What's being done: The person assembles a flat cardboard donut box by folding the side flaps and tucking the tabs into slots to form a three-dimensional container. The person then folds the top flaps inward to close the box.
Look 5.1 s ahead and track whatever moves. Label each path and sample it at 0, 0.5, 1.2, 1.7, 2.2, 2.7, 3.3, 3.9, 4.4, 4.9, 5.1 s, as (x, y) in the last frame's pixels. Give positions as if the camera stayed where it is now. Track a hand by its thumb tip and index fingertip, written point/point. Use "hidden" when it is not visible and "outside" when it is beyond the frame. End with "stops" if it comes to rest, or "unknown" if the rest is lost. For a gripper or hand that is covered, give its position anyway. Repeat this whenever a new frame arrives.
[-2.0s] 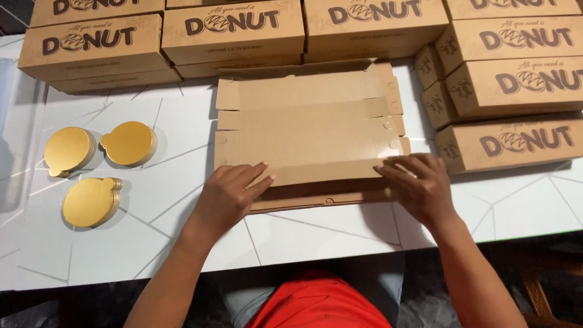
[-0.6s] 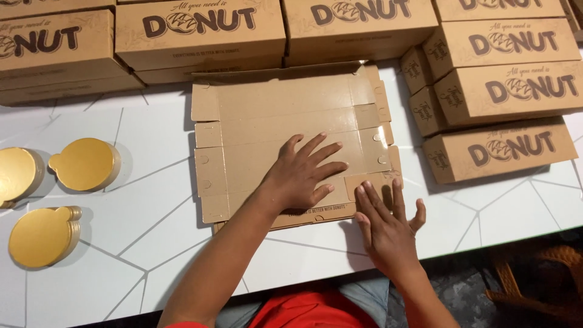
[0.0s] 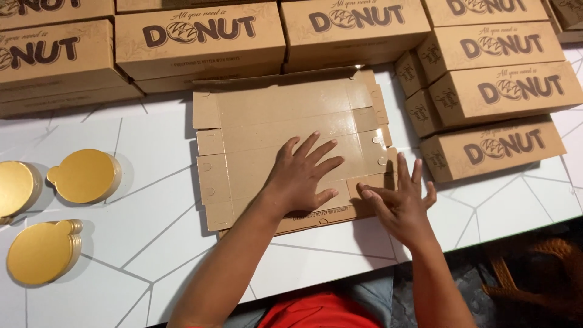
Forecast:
unfolded brown cardboard donut box: (291, 150) (289, 152) (286, 150) (282, 149) (283, 148) (283, 148) (283, 154) (284, 158) stops
left hand: (333, 193)/(341, 161) (334, 194)/(347, 157) (334, 193)/(340, 164) (334, 193)/(338, 164) (333, 192)/(338, 164) (335, 192)/(334, 163) (346, 206)/(336, 173) (346, 140)/(319, 91) stops
right hand: (365, 195)/(360, 189) (362, 196)/(360, 173) (357, 187)/(353, 161) (357, 182)/(353, 157) (349, 163)/(359, 132) (340, 142)/(337, 119) (348, 160)/(343, 140) (346, 163)/(345, 143) (345, 100)/(352, 67) (339, 107)/(338, 89) (347, 115)/(347, 98)

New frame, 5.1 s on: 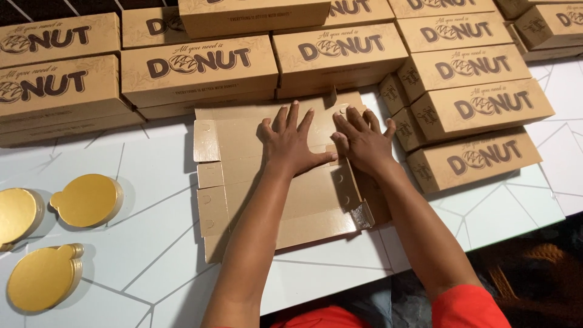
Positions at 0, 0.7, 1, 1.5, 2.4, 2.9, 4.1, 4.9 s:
left hand: (339, 155)/(309, 112) (321, 150)/(313, 112) (324, 138)/(322, 115) (324, 140)/(321, 116) (333, 151)/(323, 125) (331, 152)/(322, 132) (333, 156)/(322, 139) (347, 183)/(323, 137)
right hand: (337, 133)/(337, 117) (339, 136)/(331, 142) (337, 148)/(332, 142) (334, 136)/(328, 120) (332, 157)/(330, 117) (333, 148)/(328, 115) (338, 182)/(331, 137) (356, 215)/(349, 178)

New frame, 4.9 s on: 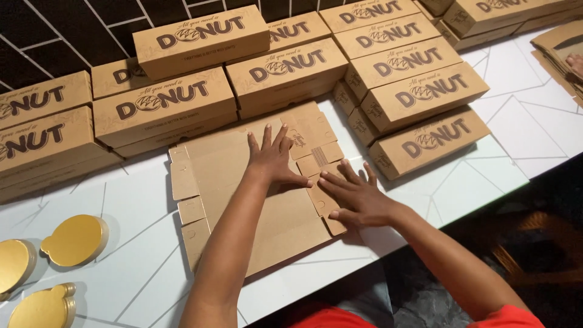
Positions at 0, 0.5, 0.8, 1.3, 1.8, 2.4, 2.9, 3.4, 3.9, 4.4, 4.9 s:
unfolded brown cardboard donut box: (255, 195) (268, 194) (265, 190) (271, 187) stops
left hand: (315, 185)/(289, 149) (278, 176)/(274, 165) (179, 169)/(167, 164) (198, 168)/(184, 162) (204, 170)/(211, 159) (201, 167)/(206, 156) (176, 185)/(171, 160) (213, 172)/(211, 168) (215, 172)/(212, 167) (215, 182)/(213, 173) (219, 190)/(211, 169)
right hand: (329, 213)/(320, 181) (269, 153)/(260, 132) (217, 173)/(211, 153) (223, 170)/(219, 151) (226, 170)/(217, 149) (226, 171)/(215, 153) stops

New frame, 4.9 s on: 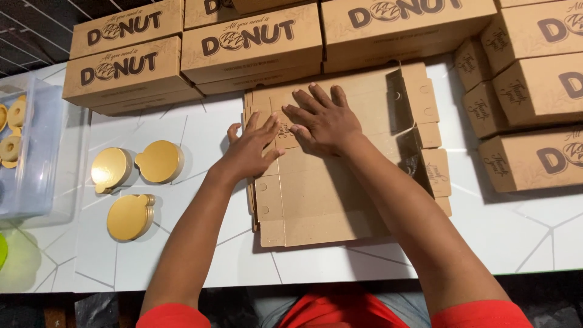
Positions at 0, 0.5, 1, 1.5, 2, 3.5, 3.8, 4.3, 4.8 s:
left hand: (282, 148)/(280, 123) (264, 161)/(257, 135) (288, 169)/(282, 148) (283, 160)/(284, 152) (282, 154)/(283, 147) (267, 191)/(261, 165) (289, 188)/(286, 175) (288, 201)/(284, 191) (285, 204)/(282, 196)
right hand: (293, 128)/(286, 109) (292, 129)/(288, 110) (286, 151)/(290, 111) (286, 153)/(290, 112) (287, 153)/(291, 112) (285, 153)/(285, 119) (287, 147)/(288, 132) (288, 178)/(284, 132) (287, 178)/(285, 133)

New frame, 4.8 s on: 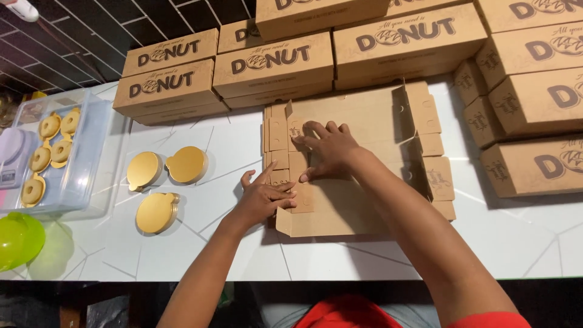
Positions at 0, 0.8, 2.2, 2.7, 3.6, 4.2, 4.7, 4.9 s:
unfolded brown cardboard donut box: (350, 156) (351, 158) (350, 162) (351, 152) (347, 145) stops
left hand: (297, 207)/(295, 200) (299, 214)/(296, 204) (285, 235)/(295, 206) (299, 212)/(291, 190) (301, 201)/(292, 179) (299, 202)/(292, 178) (288, 188)/(283, 171) (279, 189)/(278, 173)
right hand: (300, 181)/(299, 141) (300, 178)/(304, 147) (440, 228)/(425, 191) (428, 214)/(429, 183) (424, 200)/(404, 182) (315, 201)/(310, 192) (306, 196)/(300, 188) (308, 195)/(297, 187)

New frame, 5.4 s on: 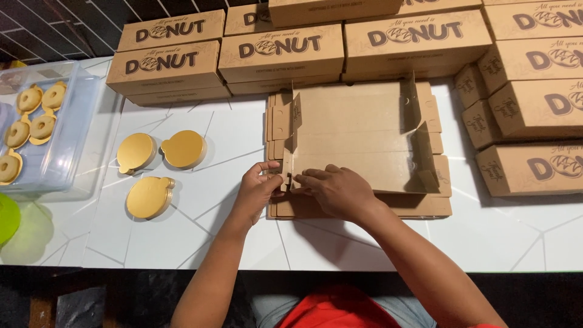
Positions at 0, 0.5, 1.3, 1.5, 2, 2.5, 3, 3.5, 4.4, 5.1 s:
left hand: (283, 178)/(278, 166) (284, 178)/(278, 171) (288, 181)/(276, 168) (288, 181)/(276, 169) (283, 181)/(274, 170) (290, 191)/(287, 190) (287, 191)/(288, 194) (279, 183)/(273, 171) (287, 185)/(279, 171) (290, 177)/(280, 151)
right hand: (313, 188)/(300, 178) (312, 192)/(300, 180) (310, 190)/(300, 180) (309, 189)/(299, 180) (311, 181)/(301, 175) (298, 182)/(290, 184) (295, 183)/(289, 185) (297, 179)/(290, 181) (301, 177)/(292, 178) (322, 205)/(322, 192)

